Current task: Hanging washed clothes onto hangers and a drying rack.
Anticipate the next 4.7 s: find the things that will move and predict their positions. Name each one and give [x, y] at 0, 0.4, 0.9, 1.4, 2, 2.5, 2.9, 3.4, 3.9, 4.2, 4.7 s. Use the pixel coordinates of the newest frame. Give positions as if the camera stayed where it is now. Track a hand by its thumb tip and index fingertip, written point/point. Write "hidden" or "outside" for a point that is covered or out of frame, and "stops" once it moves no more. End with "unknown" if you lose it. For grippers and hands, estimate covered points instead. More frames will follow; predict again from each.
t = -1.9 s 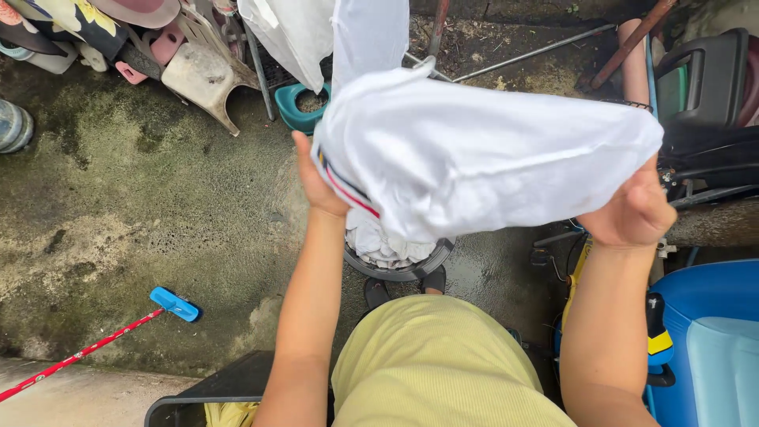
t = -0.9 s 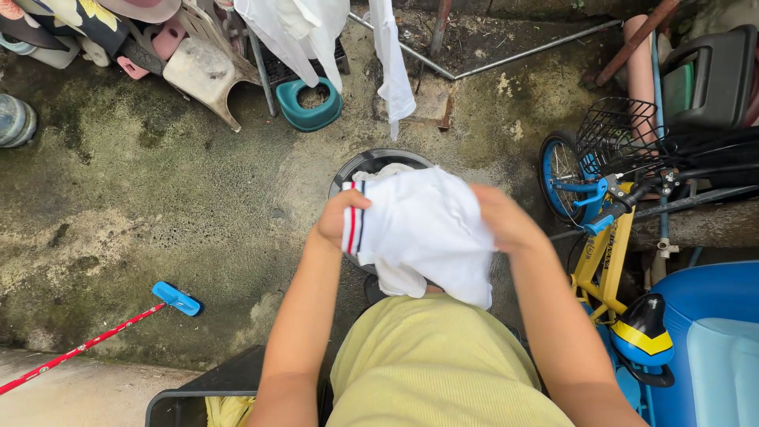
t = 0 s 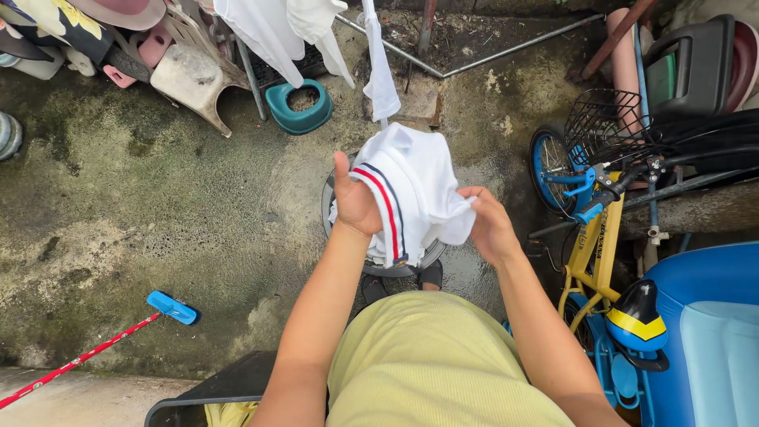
white polo shirt with striped collar: [409, 196] [407, 214] [403, 190] [449, 196] [517, 173] [539, 161] [526, 143] [525, 146] [517, 113] [499, 109] [498, 134]
black plastic hanger: hidden hidden hidden hidden hidden hidden hidden outside outside [679, 179] [556, 102]
left hand: [336, 154]/[401, 143] [350, 169]/[389, 166] [358, 185]/[394, 169] [429, 207]/[423, 183] [463, 169]/[489, 174] [530, 92]/[527, 94] [508, 101]/[505, 100] [503, 98]/[507, 94] [497, 50]/[504, 46] [494, 45]/[506, 36] [492, 65]/[520, 50]
right hand: [468, 209]/[457, 193] [446, 210]/[427, 194] [558, 166]/[578, 156] [485, 161]/[480, 137] [580, 162]/[577, 140] [618, 176]/[621, 167] outside [729, 149]/[736, 154] outside [729, 297]/[744, 270] [617, 174]/[618, 153]

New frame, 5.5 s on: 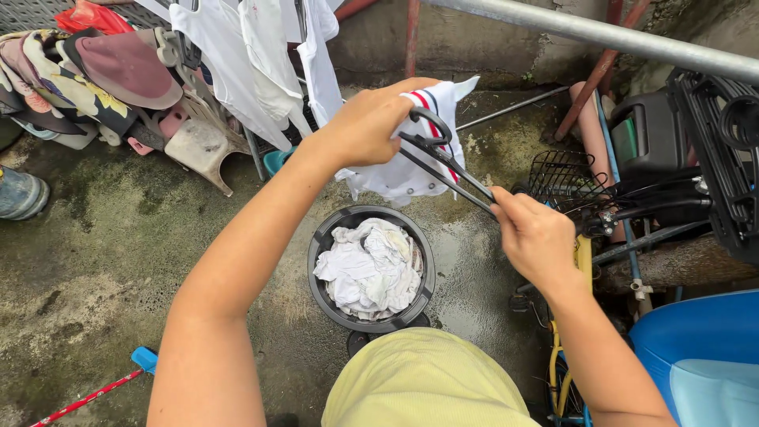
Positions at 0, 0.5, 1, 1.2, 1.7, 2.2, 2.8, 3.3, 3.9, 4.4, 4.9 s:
white polo shirt with striped collar: [415, 154] [397, 189] [394, 158] [365, 159] [365, 185] [419, 180] [422, 147] [352, 102] [333, 148] [363, 134] [363, 134]
black plastic hanger: [433, 148] [476, 118] [407, 129] [352, 123] [420, 141] [487, 147] [454, 80] hidden hidden hidden hidden
left hand: [384, 132]/[430, 111] [439, 134]/[433, 111] [367, 158]/[350, 152] [336, 136]/[317, 128] [375, 162]/[379, 119] [341, 132]/[332, 110] [427, 182]/[405, 135] [384, 215]/[378, 194] [372, 278]/[369, 267] [364, 330]/[361, 324] [369, 340]/[367, 335]
right hand: [492, 206]/[491, 190] [434, 189]/[437, 175] [495, 120]/[498, 107] [498, 203]/[492, 180] [505, 174]/[499, 162] [558, 191]/[559, 176] [498, 155]/[495, 129] [413, 78]/[405, 42] [430, 143]/[429, 137] [409, 283]/[408, 282] [400, 272]/[410, 266]

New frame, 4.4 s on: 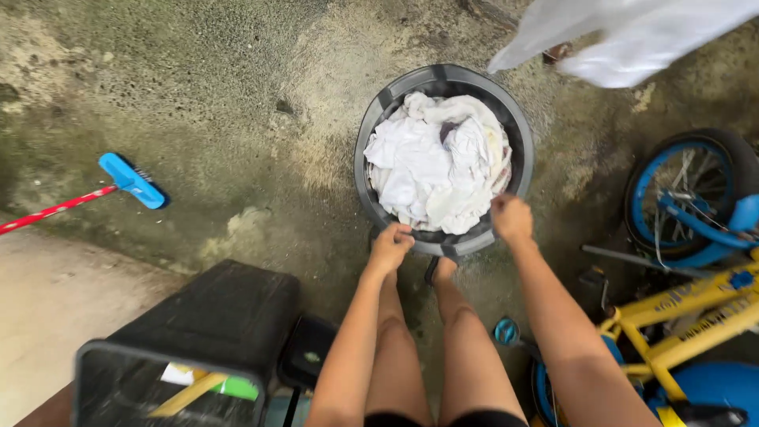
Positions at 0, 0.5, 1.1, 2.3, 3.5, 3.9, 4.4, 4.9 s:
off-white shirt with maroon collar: [460, 142] [478, 137] [583, 222] outside hidden outside hidden hidden
cream underwear: hidden hidden [544, 264] [471, 290] stops
left hand: [412, 239]/[409, 227] [406, 238]/[404, 230] [453, 209]/[445, 190] outside unknown
right hand: [497, 202]/[495, 198] [471, 159]/[487, 156] [666, 210]/[619, 191] outside unknown

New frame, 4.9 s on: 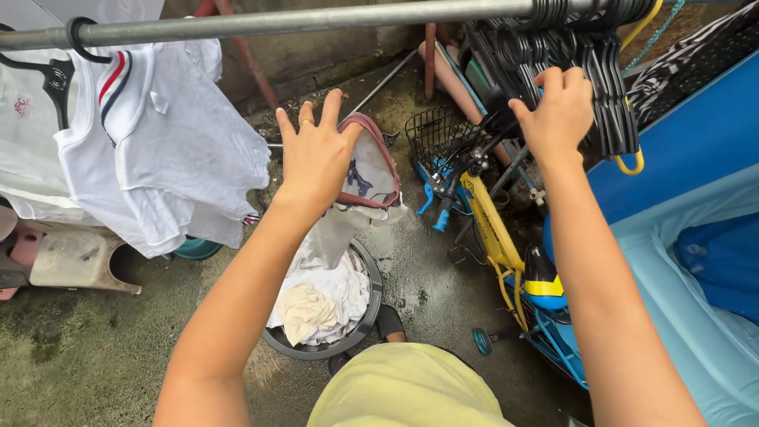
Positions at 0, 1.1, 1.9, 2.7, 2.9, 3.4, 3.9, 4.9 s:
off-white shirt with maroon collar: [359, 184] [333, 191] [335, 215] [355, 223] [371, 219] [299, 169] [299, 172] hidden
black plastic hanger with ring: [522, 83] [369, 123] [283, 177] [332, 165] [366, 148] [236, 98] hidden hidden
left hand: [339, 147]/[351, 129] [324, 149]/[326, 124] [245, 205]/[239, 208] [257, 202]/[263, 155] [228, 190]/[233, 158] [298, 160]/[259, 116] [362, 255]/[350, 231] [368, 344]/[365, 341]
right hand: [523, 99]/[542, 82] [425, 131]/[423, 126] [409, 141]/[399, 133] [392, 186]/[373, 167] [417, 174]/[409, 152] [289, 118]/[261, 99] [302, 170]/[302, 140] [355, 304]/[352, 301]

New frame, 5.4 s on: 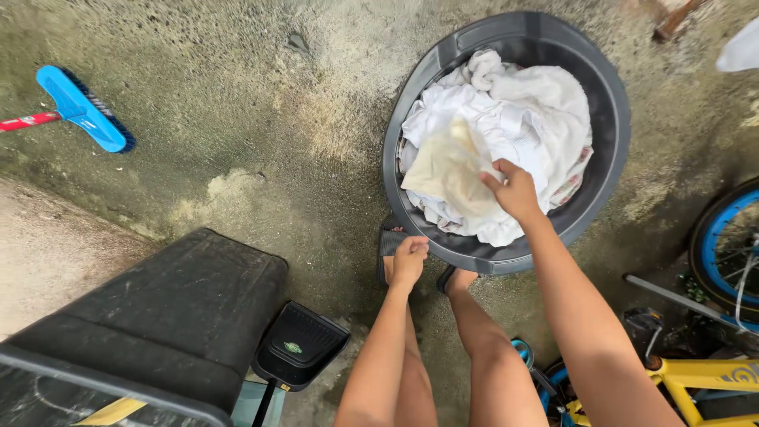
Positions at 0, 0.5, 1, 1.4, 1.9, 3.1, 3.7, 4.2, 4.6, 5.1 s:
cream underwear: [453, 172] [739, 360] hidden hidden hidden hidden hidden hidden hidden hidden
left hand: [428, 247]/[428, 240] [520, 217]/[523, 194] [660, 317]/[660, 269] outside unknown
right hand: [484, 181]/[494, 175] outside outside unknown

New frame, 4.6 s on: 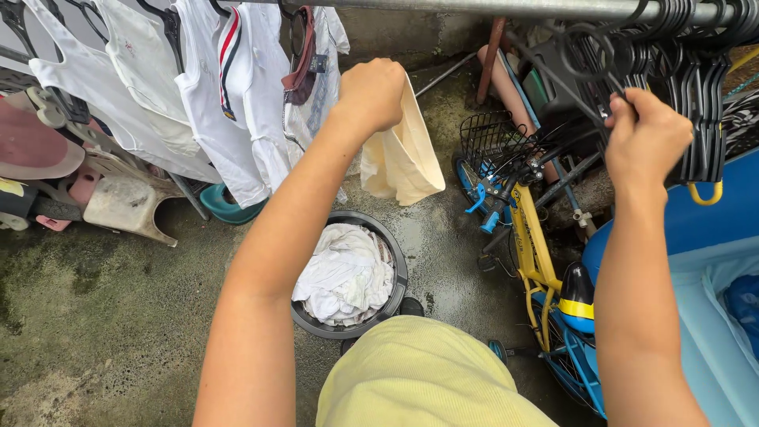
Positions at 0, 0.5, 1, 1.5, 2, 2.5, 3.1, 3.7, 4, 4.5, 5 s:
cream underwear: [401, 154] [414, 168] [373, 185] [403, 156] [435, 157] [490, 138] [496, 123] [509, 137] [509, 137] hidden hidden
black plastic hanger with ring: [584, 71] [468, 123] [388, 104] [347, 137] [384, 114] [475, 70] [506, 62] hidden hidden hidden hidden
bright white garment: [332, 276] [332, 276] [332, 276] [332, 276] [332, 276] [332, 276] [332, 276] [332, 276] [332, 276] [341, 273] [303, 286]
left hand: [384, 104]/[388, 91] [423, 121]/[415, 115] [350, 130]/[320, 132] [316, 160]/[293, 165] [363, 131]/[339, 138] [408, 95]/[408, 54] [380, 182]/[379, 159] [357, 290]/[354, 280] [345, 329]/[343, 322] [362, 341]/[360, 337] [338, 300]/[336, 299]
right hand: [621, 110]/[621, 102] [522, 134]/[521, 126] [470, 200]/[464, 174] [506, 131]/[500, 126] [475, 144]/[459, 101] [543, 126]/[544, 124] [535, 120]/[540, 120] [511, 245]/[515, 239] [431, 297]/[434, 293] [378, 264]/[379, 250] [350, 312]/[343, 310]

